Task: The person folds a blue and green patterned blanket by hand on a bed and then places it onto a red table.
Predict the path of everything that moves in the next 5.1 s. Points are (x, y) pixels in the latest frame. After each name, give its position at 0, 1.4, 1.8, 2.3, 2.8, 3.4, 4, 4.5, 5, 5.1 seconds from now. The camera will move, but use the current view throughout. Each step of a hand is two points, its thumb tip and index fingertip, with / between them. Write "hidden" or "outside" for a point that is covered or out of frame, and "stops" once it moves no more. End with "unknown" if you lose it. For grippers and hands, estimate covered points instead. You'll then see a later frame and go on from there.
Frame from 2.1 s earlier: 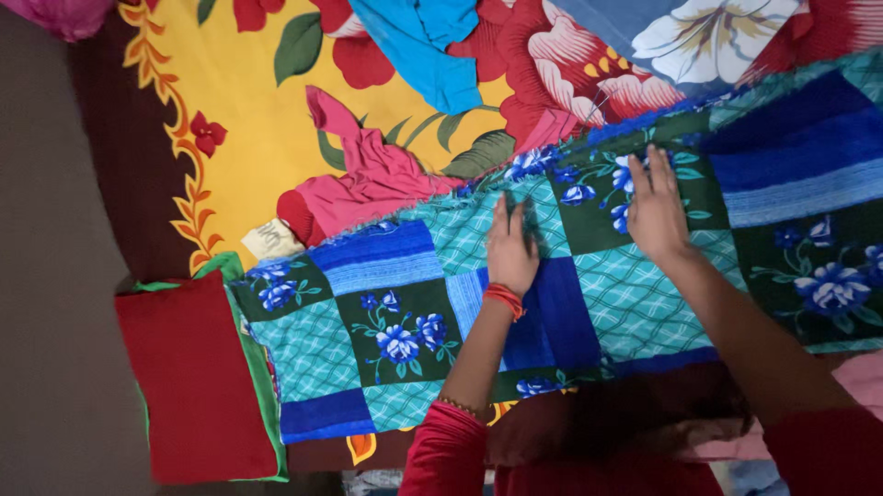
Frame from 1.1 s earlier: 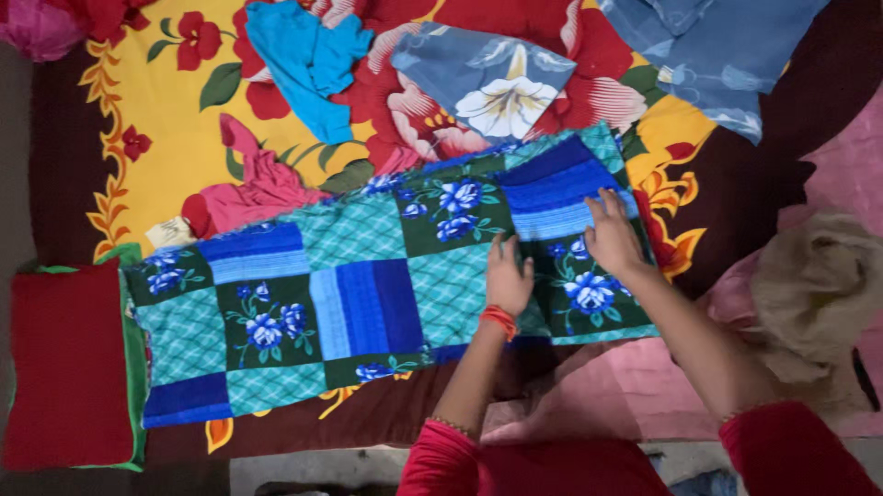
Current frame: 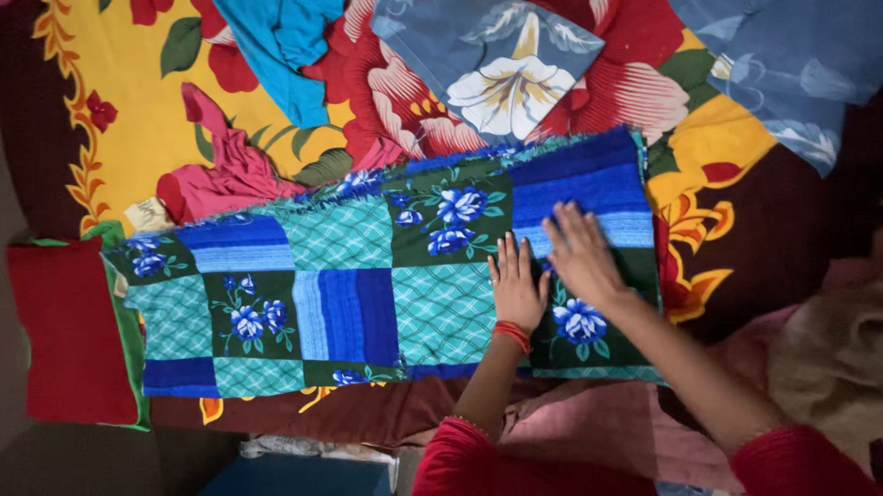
blue and green patterned blanket: (393, 276) (393, 276) (395, 274) (396, 280) (395, 280) (343, 295) (304, 296) (307, 290) (295, 291) (289, 288)
left hand: (547, 272)/(522, 239) (542, 371)/(532, 336) (620, 388)/(610, 330) (605, 376)/(615, 329) (570, 389)/(584, 346) (438, 386)/(440, 358) (332, 388)/(329, 364) (301, 400)/(288, 367) (250, 383)/(240, 360) (232, 379)/(224, 357)
right hand: (561, 248)/(556, 217) (640, 332)/(661, 302) (637, 325)/(652, 304) (625, 292)/(626, 272) (604, 221)/(607, 218) (503, 214)/(508, 201) (383, 245)/(381, 230) (358, 196)/(365, 203) (291, 195)/(302, 206) (268, 196)/(280, 206)

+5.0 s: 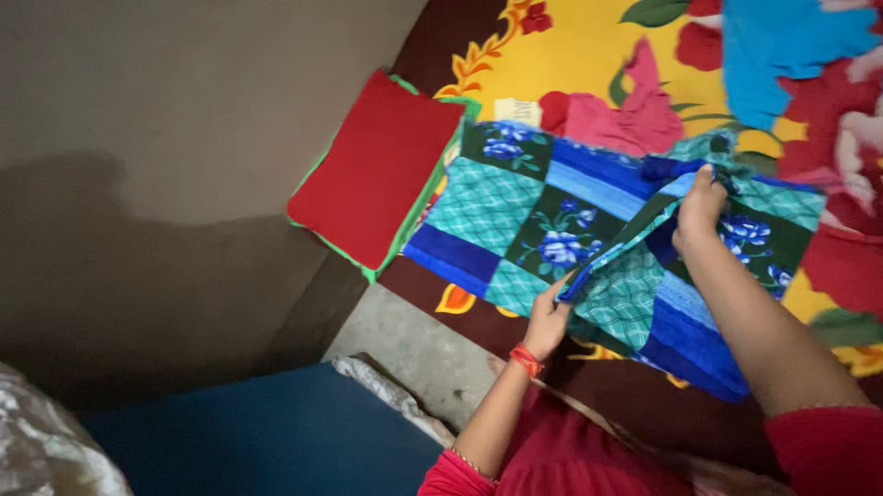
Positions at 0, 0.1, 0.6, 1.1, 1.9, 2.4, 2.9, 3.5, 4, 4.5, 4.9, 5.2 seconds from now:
blue and green patterned blanket: (614, 248) (610, 243) (586, 223) (585, 231) (571, 240) (570, 234) (577, 232) (578, 232) (579, 237) (579, 237) (572, 237) (565, 235)
left hand: (572, 300)/(579, 274) (552, 287)/(556, 263) (447, 268)/(446, 256) (440, 266)/(431, 269) (444, 264)/(432, 258) (433, 264)/(420, 258) (471, 291)/(439, 279) (495, 272)/(484, 247) (505, 281)/(498, 256) (515, 284)/(504, 256) (598, 333)/(597, 297) (653, 381)/(633, 322)
right hand: (706, 167)/(691, 181) (686, 155)/(670, 170) (528, 143)/(527, 157) (530, 265)/(528, 249) (628, 361)/(628, 324) (644, 360)/(645, 327) (596, 348)/(599, 312) (559, 302)/(561, 275) (589, 257)/(591, 231) (647, 282)/(675, 262) (683, 288)/(706, 279) (688, 268)/(692, 263)

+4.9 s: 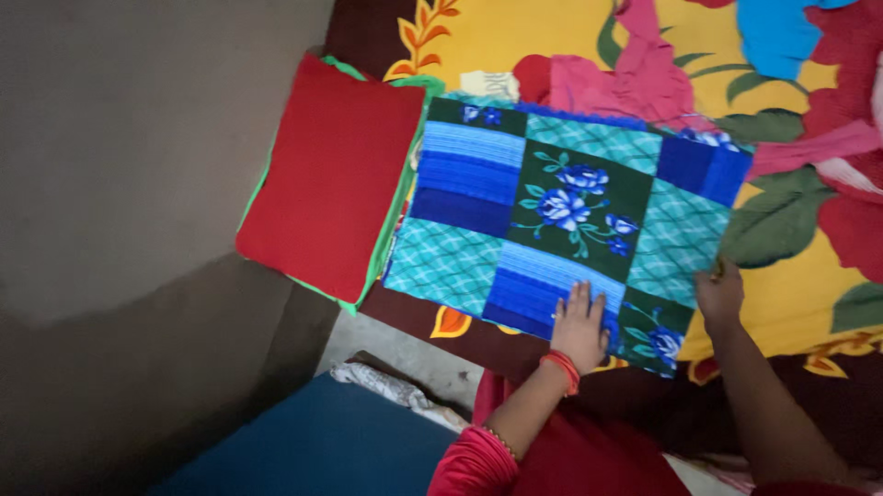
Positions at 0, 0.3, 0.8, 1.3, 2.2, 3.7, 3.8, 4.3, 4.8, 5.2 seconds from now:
blue and green patterned blanket: (566, 227) (555, 225) (551, 215) (506, 213) (487, 203) (480, 203) (482, 205) (486, 202) (509, 242) (505, 242)
left hand: (607, 333)/(600, 293) (669, 376)/(641, 314) (652, 357)/(636, 310) (517, 321)/(526, 301) (415, 283)/(394, 279) (465, 291)/(409, 287) (466, 295)/(412, 297) (478, 297)/(480, 297) (444, 325)/(440, 322) (417, 287)/(405, 289)
right hand: (691, 264)/(714, 249) (694, 240)/(697, 231) (678, 214)/(683, 208) (567, 161)/(569, 135) (427, 172)/(439, 130) (543, 145)/(557, 116) (548, 141)/(568, 116) (544, 131)/(558, 124) (607, 219)/(621, 213) (558, 239)/(557, 206)

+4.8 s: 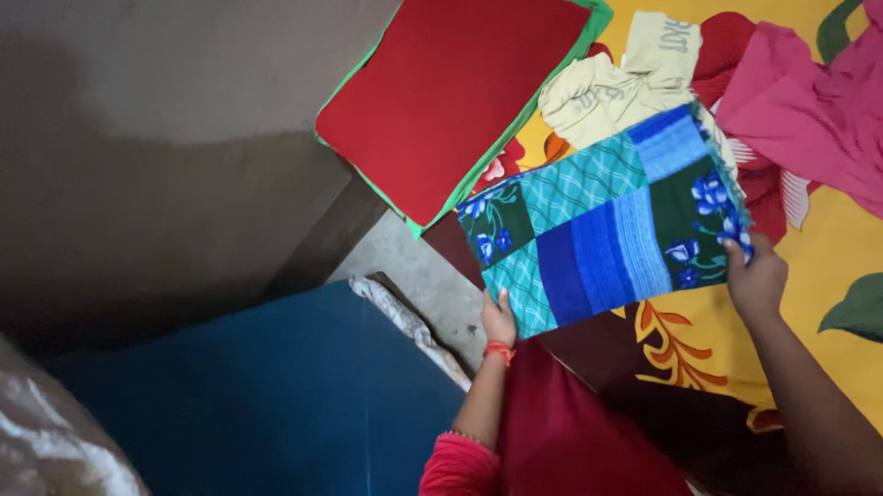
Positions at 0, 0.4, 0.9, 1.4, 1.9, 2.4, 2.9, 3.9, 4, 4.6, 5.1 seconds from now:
blue and green patterned blanket: (604, 227) (605, 227) (606, 229) (615, 229) (629, 239) (671, 132) (606, 182) (633, 190) (653, 186) (659, 179) (682, 174)
left hand: (501, 287)/(496, 282) (490, 240)/(473, 237) (488, 215)/(458, 207) (528, 253)/(515, 235) (536, 261)/(529, 238) (483, 214)/(494, 198) (488, 265)/(485, 255) (585, 212)/(550, 174) (636, 202)/(597, 153) (636, 182)/(636, 147) (667, 174)/(664, 126)
right hand: (727, 242)/(743, 240) (665, 244)/(683, 209) (643, 225)/(660, 195) (587, 220)/(557, 158) (676, 192)/(662, 177) (745, 154)/(721, 121) (652, 262)/(648, 247) (603, 197)/(590, 184) (643, 206)/(620, 210) (703, 188)/(704, 188) (660, 172)/(669, 132)

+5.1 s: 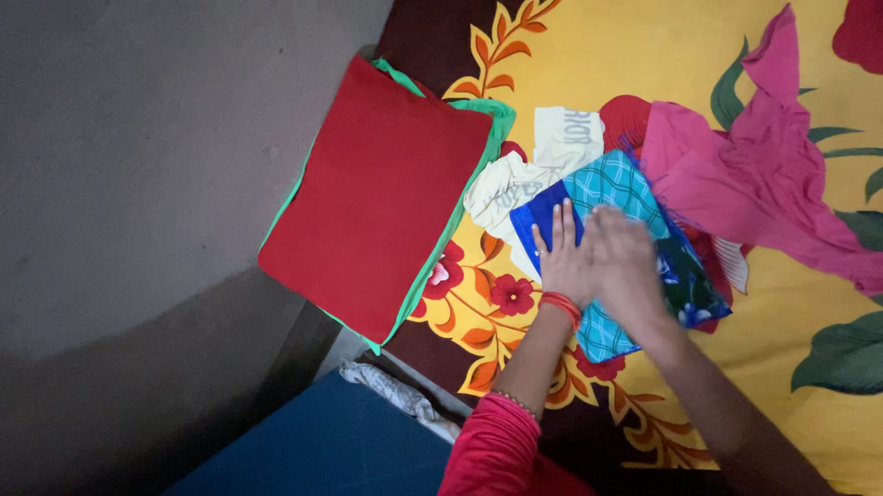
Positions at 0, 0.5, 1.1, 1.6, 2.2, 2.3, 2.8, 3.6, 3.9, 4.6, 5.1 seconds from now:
blue and green patterned blanket: (617, 256) (618, 254) (617, 258) (609, 255) (612, 254) (615, 258) (637, 312) (669, 389) (664, 387) (663, 379) (706, 449)
left hand: (605, 253)/(590, 208) (595, 251)/(574, 213) (567, 244)/(543, 209) (597, 288)/(570, 254) (597, 308)/(578, 291) (601, 310)/(591, 296) (551, 339)/(587, 328) (634, 360)/(606, 318) (640, 352)/(609, 304) (591, 325)/(566, 313) (591, 396)/(601, 382)
right hand: (594, 259)/(593, 220) (578, 217)/(582, 181) (609, 224)/(627, 187) (626, 276)/(637, 243) (656, 326)/(724, 319) (667, 327)/(693, 324) (663, 358)/(673, 337) (747, 381)/(764, 380) (737, 376)/(758, 382) (745, 388)/(750, 377) (820, 445)/(807, 419)

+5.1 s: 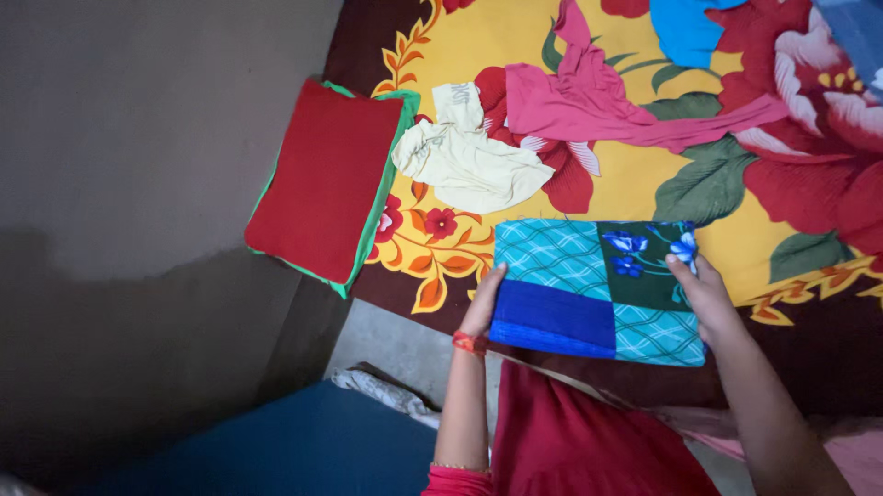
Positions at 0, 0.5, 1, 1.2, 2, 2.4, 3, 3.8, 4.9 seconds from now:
blue and green patterned blanket: (597, 291) (648, 317) (681, 406) (679, 453) outside outside outside outside outside
left hand: (500, 266)/(514, 264) (513, 306)/(536, 301) (531, 389)/(560, 379) (526, 447)/(555, 431) outside outside outside outside outside
right hand: (671, 258)/(666, 250) (755, 274)/(734, 251) (796, 368)/(761, 339) (790, 412)/(757, 379) outside/(843, 463) outside outside outside/(881, 453) outside/(848, 401)

